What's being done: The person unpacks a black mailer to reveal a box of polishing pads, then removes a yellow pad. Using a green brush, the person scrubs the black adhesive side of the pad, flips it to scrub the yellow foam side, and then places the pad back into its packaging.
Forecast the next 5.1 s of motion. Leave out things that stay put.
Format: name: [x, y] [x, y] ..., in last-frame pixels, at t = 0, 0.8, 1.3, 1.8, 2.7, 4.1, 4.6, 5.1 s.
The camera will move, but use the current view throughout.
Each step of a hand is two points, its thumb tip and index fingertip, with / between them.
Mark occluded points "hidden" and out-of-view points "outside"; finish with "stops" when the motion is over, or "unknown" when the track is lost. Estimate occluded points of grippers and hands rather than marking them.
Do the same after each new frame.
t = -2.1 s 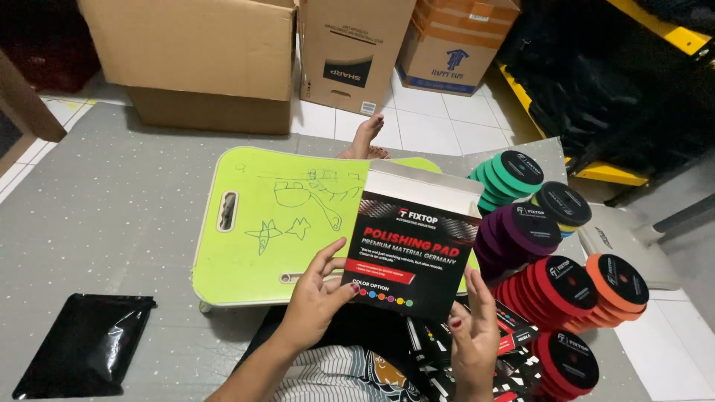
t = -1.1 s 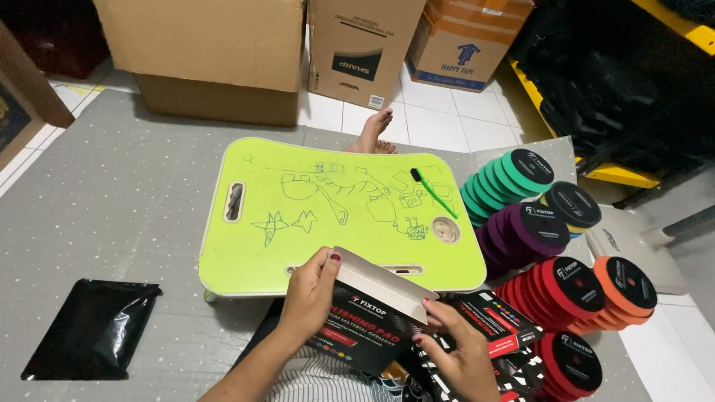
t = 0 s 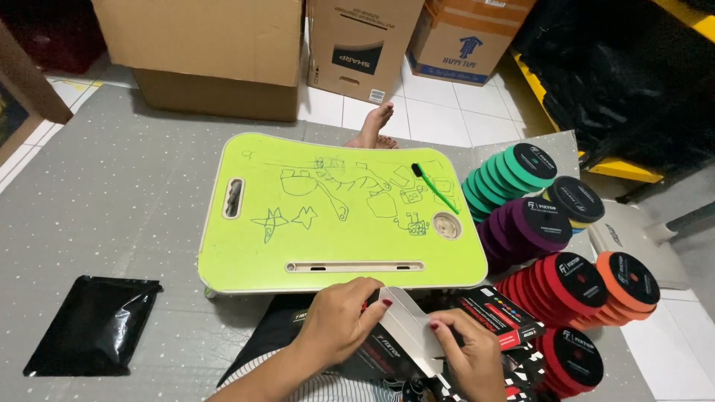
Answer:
black Fixtop polishing pad box: [391, 341] [409, 322] [437, 297] [435, 300] [410, 328] [367, 256] [318, 233] [294, 244]
left hand: [386, 303]/[381, 289] [412, 337]/[396, 271] [414, 328]/[435, 318] [412, 326]/[420, 306] [375, 288]/[377, 258] [347, 270]/[340, 231] [377, 266]/[387, 244] [484, 280]/[491, 267]
right hand: [437, 328]/[428, 327] [456, 312]/[456, 299] [506, 312]/[507, 294] [526, 313]/[507, 292] [445, 328]/[453, 286] [421, 293]/[433, 262] [412, 298]/[417, 264] [465, 294]/[473, 261]

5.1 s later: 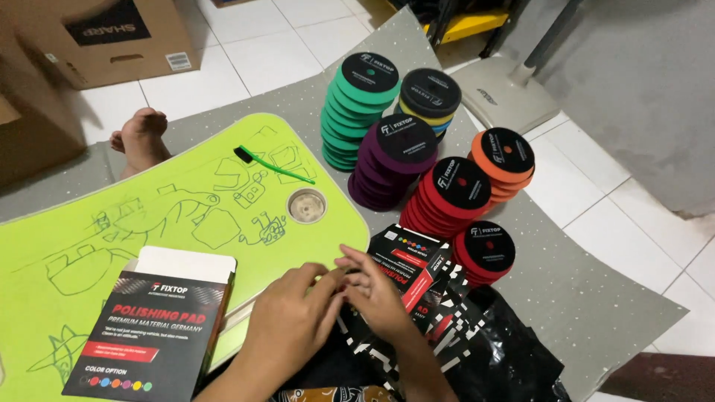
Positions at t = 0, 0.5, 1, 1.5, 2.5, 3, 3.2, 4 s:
yellow polishing pad: [430, 118] [430, 118] [430, 118] [441, 114] [465, 105] [473, 165] [478, 167] [459, 167]
dark grey polishing pad: [430, 93] [430, 93] [449, 88] [463, 91] [496, 97] [514, 169] [520, 162] hidden
left hand: [338, 296]/[338, 277] [428, 86]/[430, 86] [439, 72]/[444, 81] [436, 80]/[443, 84] [459, 78]/[467, 62] [459, 172]/[469, 146] [453, 173]/[462, 148] [425, 186]/[417, 154]
right hand: [347, 293]/[342, 248] [491, 115]/[500, 100] unknown

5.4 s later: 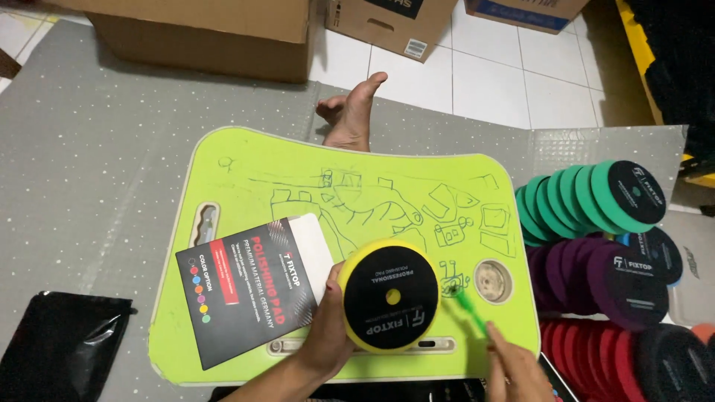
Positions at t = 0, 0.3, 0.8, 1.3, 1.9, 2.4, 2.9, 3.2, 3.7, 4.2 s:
yellow polishing pad: [390, 296] [396, 303] [399, 306] [402, 311] [409, 322] [410, 336] [416, 304] [394, 290] [397, 293] [398, 310]
green toothbrush: [476, 319] [462, 322] [438, 342] [446, 314] [405, 335] [496, 301] [484, 313] [455, 340] [475, 316] [435, 354]
left hand: [333, 279]/[369, 260] [339, 275]/[379, 265] [342, 279]/[382, 269] [348, 284]/[386, 276] [360, 292]/[393, 286] [370, 302]/[399, 303] [404, 352]/[405, 312] [379, 327]/[377, 288] [379, 325]/[376, 278] [375, 322]/[387, 296]
right hand: [493, 355]/[491, 332] [481, 354]/[476, 335] [457, 365]/[451, 348] [465, 344]/[460, 322] [432, 362]/[424, 345] [501, 325]/[507, 307] [446, 328]/[438, 309] [467, 361]/[462, 333] [490, 352]/[491, 327] [459, 378]/[449, 354]

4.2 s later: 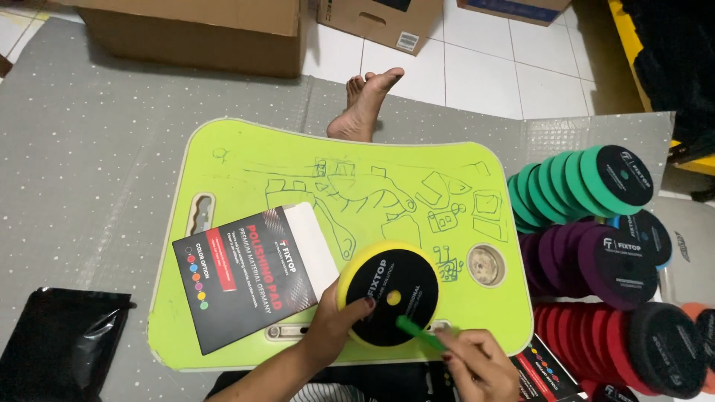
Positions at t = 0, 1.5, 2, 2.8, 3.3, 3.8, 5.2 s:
yellow polishing pad: [390, 295] [391, 316] [398, 335] [397, 279] [401, 284] [406, 291] [401, 280]
green toothbrush: [427, 338] [451, 293] [478, 302] [468, 306] [438, 312] [479, 285] [486, 303]
left hand: [368, 306]/[379, 281] [349, 282]/[390, 283] [355, 288]/[393, 296] [380, 313]/[380, 275] [381, 316]/[379, 272] [384, 320]/[383, 276] [378, 309]/[380, 266]
right hand: [450, 360]/[439, 337] [462, 320]/[466, 302] [463, 319]/[459, 295] [481, 337]/[480, 311] [454, 335]/[449, 315] [487, 310]/[493, 292] [494, 335]/[499, 313]

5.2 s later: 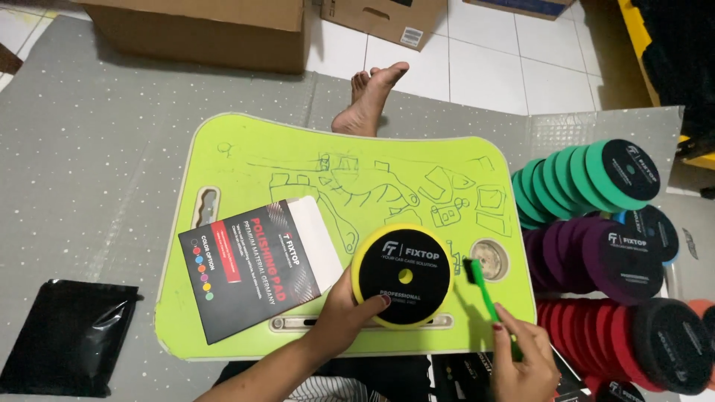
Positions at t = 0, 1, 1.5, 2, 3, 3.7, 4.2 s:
yellow polishing pad: [403, 276] [409, 285] [410, 284] [417, 287] [405, 288] [389, 296] [394, 301]
green toothbrush: [488, 299] [483, 282] [445, 303] [434, 282] [431, 308] [417, 314] [419, 299]
left hand: [381, 304]/[383, 262] [391, 325]/[391, 280] [392, 323]/[393, 277] [395, 325]/[395, 275] [379, 298]/[376, 264] [337, 266]/[376, 266] [343, 267]/[380, 268]
right hand: [497, 331]/[502, 309] [480, 309]/[479, 284] [459, 328]/[459, 305] [454, 310]/[451, 288] [444, 332]/[442, 307] [435, 344]/[431, 317] [435, 322]/[433, 302]

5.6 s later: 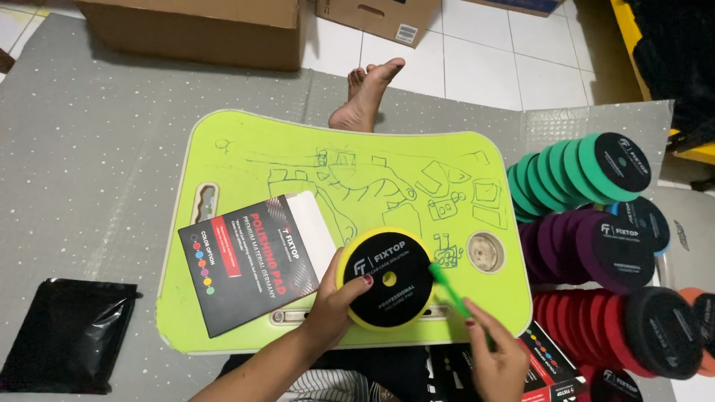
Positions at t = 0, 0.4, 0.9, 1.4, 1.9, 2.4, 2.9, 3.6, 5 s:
yellow polishing pad: [387, 278] [385, 277] [383, 280] [385, 317] [392, 289] [386, 282] [376, 302] [268, 152] [335, 173]
green toothbrush: [457, 299] [484, 297] [532, 289] [517, 181] [459, 119] [331, 141] [175, 127] [397, 120] [373, 168]
left hand: [367, 284]/[372, 250] [366, 282]/[373, 252] [357, 284]/[370, 247] [354, 308]/[377, 272] [361, 296]/[363, 265] [355, 294]/[365, 258] [285, 334]/[305, 331] [232, 153]/[250, 141] [291, 131]/[326, 146]
right hand: [469, 328]/[470, 306] [496, 332]/[499, 308] [513, 319]/[499, 311] [510, 196]/[501, 212] [461, 128]/[451, 142] [335, 152]/[328, 165] [188, 134]/[193, 156] [400, 135]/[385, 148] [394, 180]/[387, 167]

